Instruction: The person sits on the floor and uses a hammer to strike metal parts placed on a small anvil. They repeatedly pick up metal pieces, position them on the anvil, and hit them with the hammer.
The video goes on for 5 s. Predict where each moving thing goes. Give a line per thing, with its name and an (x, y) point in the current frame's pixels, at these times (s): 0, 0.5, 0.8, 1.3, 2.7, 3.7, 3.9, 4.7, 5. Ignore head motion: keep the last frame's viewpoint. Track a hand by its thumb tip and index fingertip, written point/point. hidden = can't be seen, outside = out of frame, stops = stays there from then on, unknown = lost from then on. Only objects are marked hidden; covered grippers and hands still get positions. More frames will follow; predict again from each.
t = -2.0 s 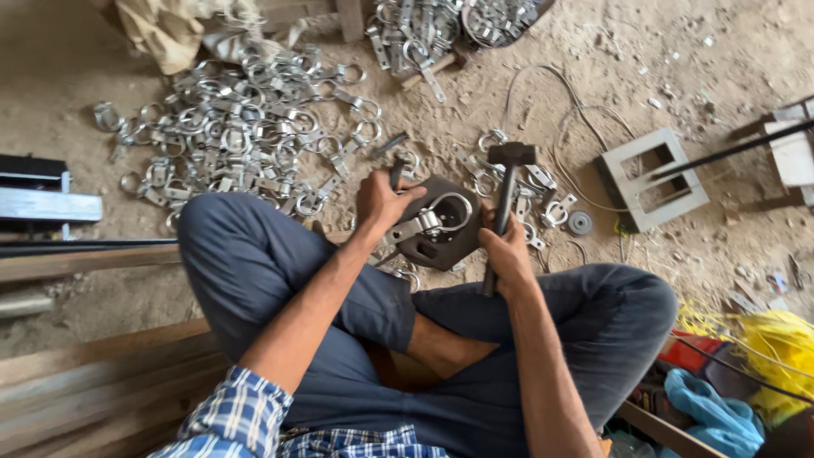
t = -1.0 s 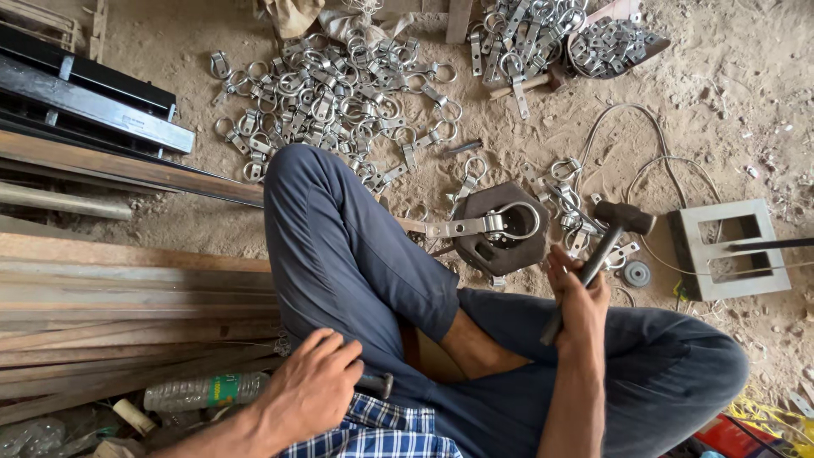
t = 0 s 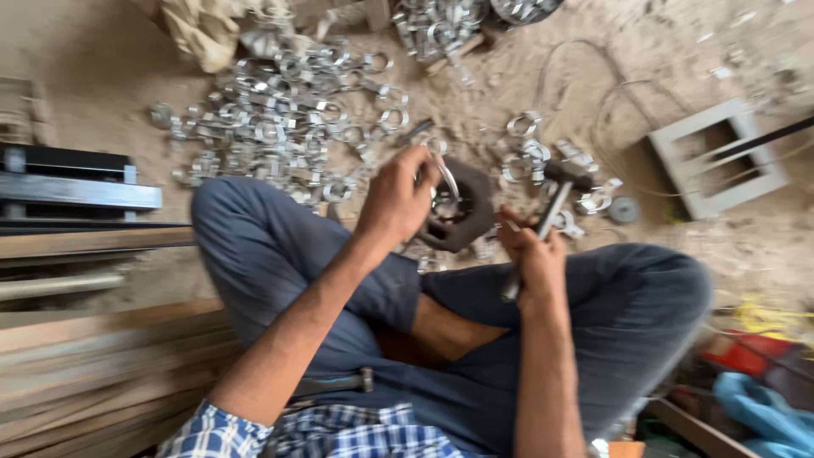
hammer with metal handle: (552, 211) (554, 201) (514, 217) (601, 204) (582, 262) (667, 299) (561, 242) (479, 239) (616, 206)
steel strap with rings: (441, 184) (429, 190) (434, 202) (449, 202) (436, 223) (452, 211) (456, 213) (443, 212) (447, 211)
left hand: (436, 169)/(433, 172) (388, 192)/(396, 197) (411, 208)/(399, 205) (420, 208)/(406, 207) (371, 222)/(384, 214) (391, 206)/(385, 189) (393, 207)/(388, 190) (388, 207)/(386, 191) (386, 209)/(385, 195)
right hand: (516, 235)/(528, 223) (532, 212)/(524, 226) (511, 243)/(496, 266) (523, 256)/(514, 266) (583, 285)/(552, 299) (625, 308)/(588, 293) (513, 278)/(510, 278) (491, 262)/(493, 272) (587, 260)/(566, 270)

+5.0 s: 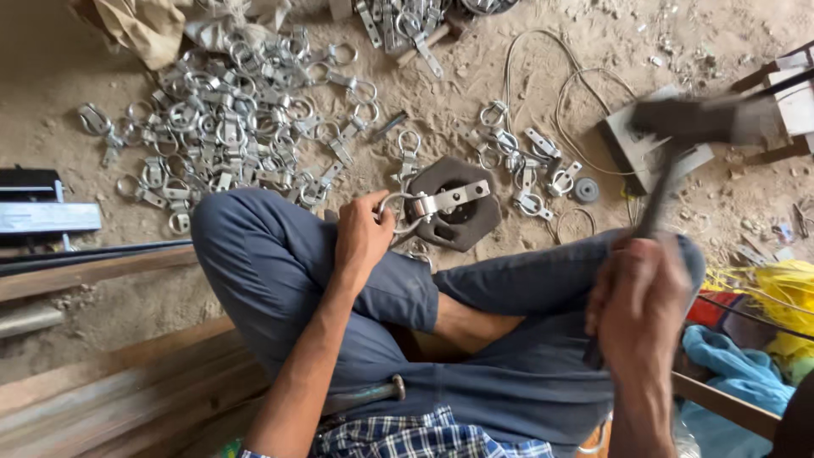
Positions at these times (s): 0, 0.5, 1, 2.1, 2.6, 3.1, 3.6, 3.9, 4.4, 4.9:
hammer with metal handle: (661, 191) (515, 225) (544, 247) (694, 190) (557, 205) (508, 234) (660, 196) (511, 230) (573, 242) (556, 232)
steel strap with rings: (434, 204) (434, 200) (439, 207) (439, 197) (437, 197) (437, 200) (436, 201) (434, 202) (444, 191) (447, 197)
left hand: (389, 207)/(386, 193) (389, 201)/(387, 191) (391, 228)/(399, 230) (395, 223)/(393, 228) (392, 225)/(391, 227) (391, 225)/(391, 223) (391, 225)/(389, 229) (389, 223)/(392, 224) (399, 184)/(408, 173) (404, 173)/(405, 167)
right hand: (638, 245)/(610, 256) (513, 256)/(510, 268) (542, 268)/(528, 287) (635, 244)/(616, 258) (556, 241)/(551, 266) (510, 258)/(515, 270) (619, 250)/(592, 272) (518, 259)/(513, 274) (581, 261)/(557, 280) (550, 251)/(535, 261)

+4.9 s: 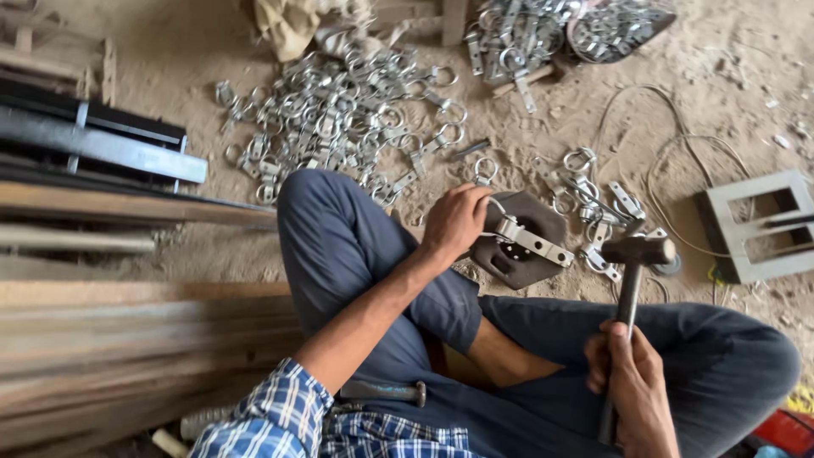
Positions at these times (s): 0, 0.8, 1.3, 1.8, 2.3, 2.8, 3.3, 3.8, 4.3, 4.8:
hammer with metal handle: (628, 302) (592, 243) (614, 234) (601, 248) (597, 243) (593, 218) (593, 229) (592, 233) (642, 290) (635, 290)
short steel chisel: (383, 392) (383, 392) (383, 392) (383, 392) (383, 392) (383, 392) (383, 392) (383, 392) (401, 395) (397, 361)
steel strap with rings: (519, 235) (517, 235) (514, 232) (525, 244) (525, 241) (514, 240) (512, 238) (516, 237) (506, 223) (506, 223)
left hand: (483, 202)/(486, 196) (485, 201)/(479, 199) (493, 209)/(486, 200) (510, 215)/(507, 183) (503, 219)/(497, 195) (493, 221)/(481, 204) (491, 213)/(483, 196) (499, 247)/(497, 204) (418, 366)/(398, 349) (394, 380)/(394, 354)
right hand: (617, 319)/(598, 324) (560, 280)/(569, 264) (571, 272)/(584, 255) (569, 273)/(575, 258) (570, 272)/(575, 259) (572, 247)/(571, 236) (569, 255)/(567, 246) (568, 259)/(570, 248) (599, 315)/(613, 291) (595, 319)/(604, 293)

